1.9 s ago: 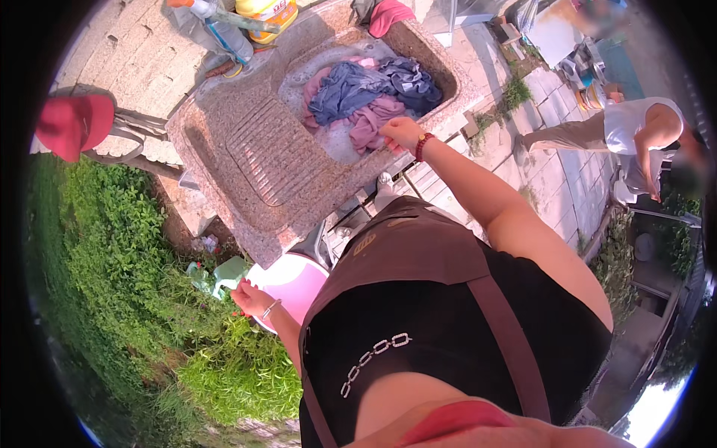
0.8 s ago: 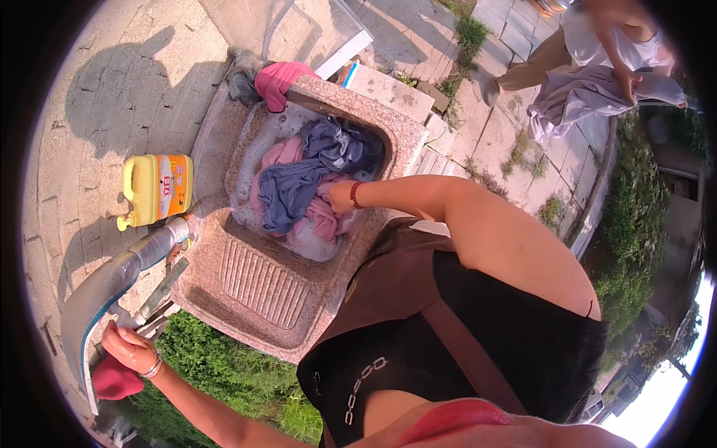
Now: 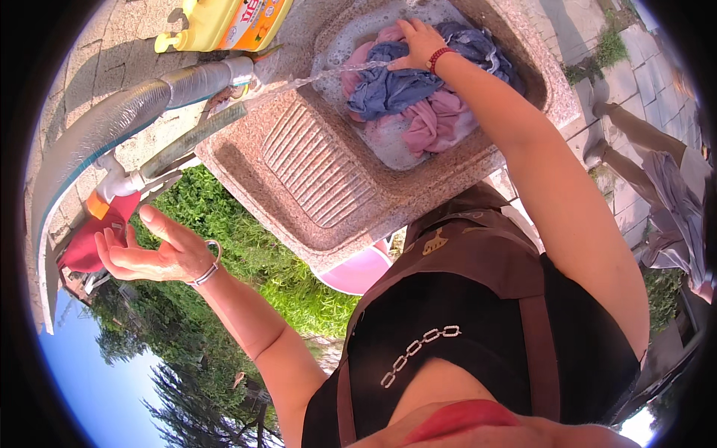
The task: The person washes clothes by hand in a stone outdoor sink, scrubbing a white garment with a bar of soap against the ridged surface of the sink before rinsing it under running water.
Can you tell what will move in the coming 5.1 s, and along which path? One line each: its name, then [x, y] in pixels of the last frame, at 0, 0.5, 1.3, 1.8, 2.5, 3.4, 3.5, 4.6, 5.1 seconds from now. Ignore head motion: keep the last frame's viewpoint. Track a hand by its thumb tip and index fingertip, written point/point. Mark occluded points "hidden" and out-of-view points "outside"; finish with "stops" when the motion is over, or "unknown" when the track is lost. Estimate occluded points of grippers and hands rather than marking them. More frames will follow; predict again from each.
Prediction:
pink garment: [431, 121] [383, 83] [406, 93] [423, 126] [420, 118] [401, 108] [402, 101] [398, 111] [416, 112]
blue garment: [390, 87] [389, 126] [382, 152] [382, 152] [382, 152] [382, 152] [382, 152] [420, 102] [422, 67]
dark blue garment: [479, 54] [479, 54] [479, 54] [479, 54] [479, 54] [483, 68] [484, 68] [475, 64] [479, 57]
light grey jacket: [674, 213] [674, 213] [674, 213] [403, 35] [384, 43] [365, 31] stops
left hand: [143, 196]/[110, 225] [365, 127]/[346, 112] [401, 77]/[378, 68] [439, 147]/[439, 126] [433, 141]/[421, 117] [434, 117]/[414, 97] [426, 109]/[407, 89] [417, 121]/[403, 103] [398, 56]/[390, 57]
right hand: [394, 61]/[401, 25] [417, 129]/[410, 104] [472, 102]/[479, 78] [403, 56]/[398, 43] [409, 38]/[420, 22] [425, 85]/[425, 52] [423, 79]/[424, 49] [426, 104]/[429, 74] [404, 39]/[421, 30]

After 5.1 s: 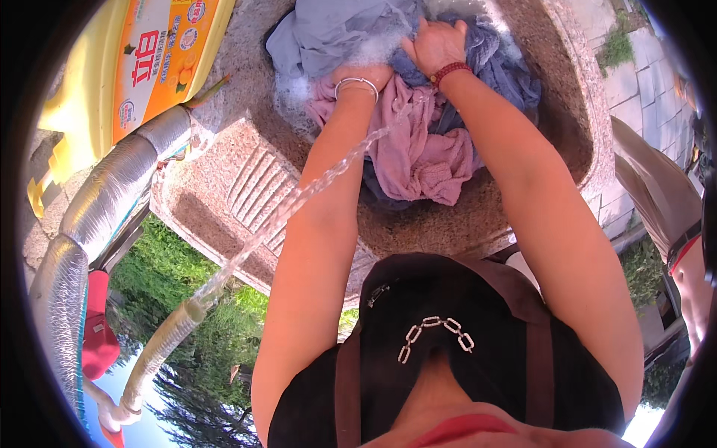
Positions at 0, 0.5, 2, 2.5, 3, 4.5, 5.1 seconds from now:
pink garment: [412, 146] [396, 163] [384, 151] [398, 138] [376, 164] [402, 219] [402, 219]
blue garment: [417, 73] [447, 224] [445, 185] [449, 156] [452, 204] stops
dark blue garment: [495, 69] [505, 111] stops
white garment: hidden hidden hidden hidden hidden [330, 163] [377, 43]
left hand: [387, 60]/[375, 59] [421, 170]/[397, 169] [417, 141]/[407, 144] [401, 78]/[389, 84] [415, 148]/[380, 125] [231, 202]/[267, 191] [184, 195]/[176, 190]
right hand: [396, 40]/[419, 26] [446, 188]/[450, 173] [417, 126]/[427, 124] [410, 65]/[413, 57] [443, 134]/[444, 104] [357, 138]/[358, 125] unknown

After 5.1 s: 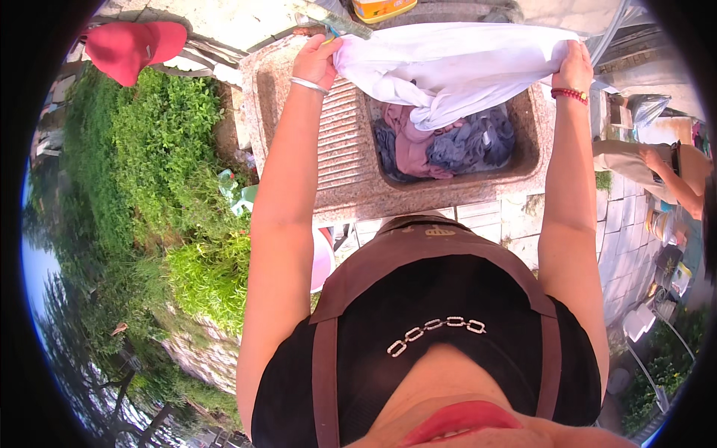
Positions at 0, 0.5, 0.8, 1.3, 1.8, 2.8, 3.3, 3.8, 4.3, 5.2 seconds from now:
white garment: [448, 67] [450, 77] [464, 87] [439, 95] [425, 92] [407, 77] [396, 80] [391, 136] [339, 145] [346, 165]
left hand: [341, 42]/[337, 38] [346, 56]/[332, 45] [390, 107]/[364, 90] [400, 74]/[408, 70] [378, 66]/[389, 68] [342, 55]/[354, 58] [335, 71]/[350, 70] [338, 161]/[357, 147] [312, 196]/[300, 189] [335, 222]/[324, 198]
right hand: [572, 39]/[565, 34] [577, 38]/[575, 38] [525, 31]/[520, 41] [489, 85]/[479, 66] [467, 59]/[456, 59] [428, 26]/[423, 30] [415, 30]/[409, 31] [387, 100]/[380, 94] [356, 157]/[353, 146] [370, 200]/[369, 191]

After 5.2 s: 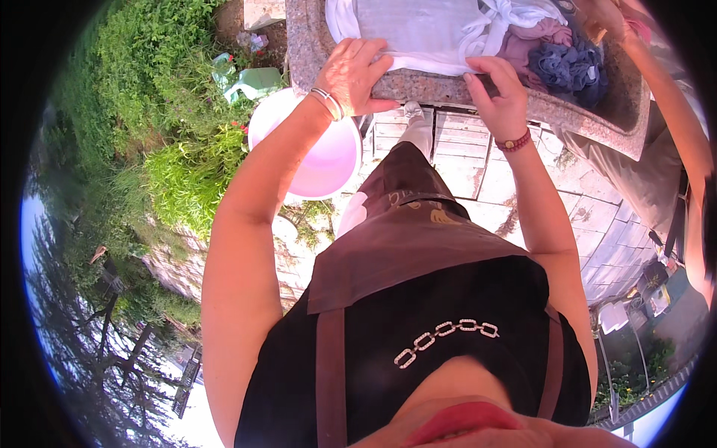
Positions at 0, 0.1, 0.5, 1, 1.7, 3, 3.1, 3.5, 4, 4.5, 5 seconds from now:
white garment: [423, 29] [420, 34] [340, 15] [359, 9] [364, 13] [410, 2] outside [416, 10] [413, 11] [419, 14] [408, 10]
yellow bar of soap: hidden hidden hidden hidden hidden [455, 8] outside outside [413, 7] outside outside
left hand: [393, 99]/[388, 60] [389, 91]/[388, 52] [384, 84]/[380, 33] [394, 82]/[400, 33] [385, 84]/[388, 40] [390, 86]/[385, 49] [396, 88]/[392, 50] [403, 99]/[399, 61] [400, 103]/[398, 64] [404, 106]/[402, 65] [394, 59]/[390, 37]
right hand: [468, 77]/[471, 64] [476, 90]/[482, 83] [421, 112]/[424, 100] [385, 69]/[391, 58] [406, 55]/[411, 44] [425, 26]/outside [416, 8]/outside outside [412, 17]/outside outside outside

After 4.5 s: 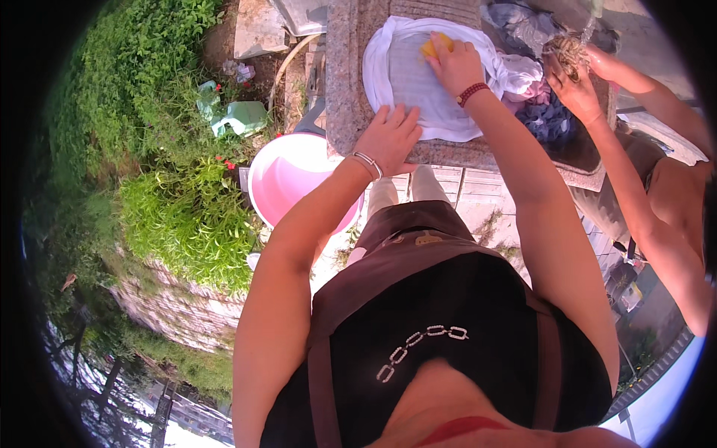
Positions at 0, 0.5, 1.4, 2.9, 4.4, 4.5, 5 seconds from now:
yellow bar of soap: [436, 46] [421, 47] [427, 55] hidden hidden hidden hidden
left hand: [412, 165]/[414, 129] [421, 132]/[415, 109] [397, 335]/[411, 375] [382, 121]/[375, 115] [404, 78]/[397, 74] [407, 72]/[403, 63] [412, 67]/[417, 47]
right hand: [427, 62]/[429, 38] [420, 61]/[419, 39] [425, 63]/[422, 41] [406, 139]/[412, 130] [451, 60]/[447, 57] [450, 60]/[447, 57] [457, 66]/[457, 61]

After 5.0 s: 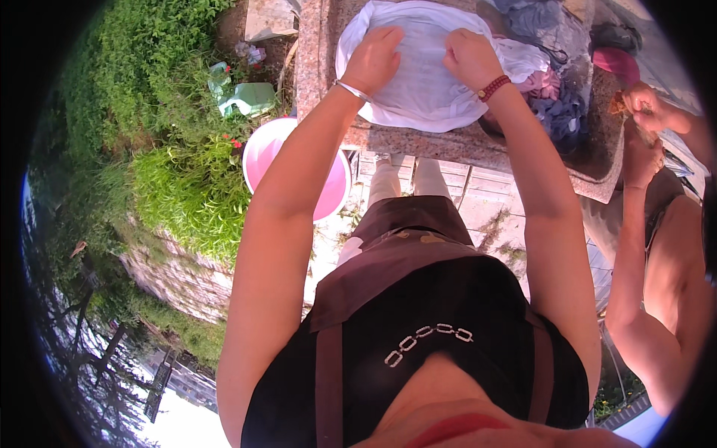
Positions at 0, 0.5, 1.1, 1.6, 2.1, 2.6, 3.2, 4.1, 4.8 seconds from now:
white garment: [420, 65] [424, 72] [488, 49] [487, 75] [488, 65] [489, 60] [489, 68] [492, 61] [471, 76]
left hand: [398, 52]/[404, 32] [438, 54]/[440, 50] [426, 16]/[435, 17] [421, 89]/[420, 70] [420, 59]/[416, 38] [419, 50]/[412, 27] [421, 74]/[417, 49] [425, 35]/[416, 12] [460, 62]/[466, 57]
right hand: [449, 52]/[450, 47] [479, 43]/[476, 39] [490, 55]/[485, 27] [421, 78]/[433, 85] [421, 45]/[432, 54] [419, 32]/[429, 40] [419, 56]/[432, 63] [423, 19]/[433, 27] [487, 83]/[489, 75]

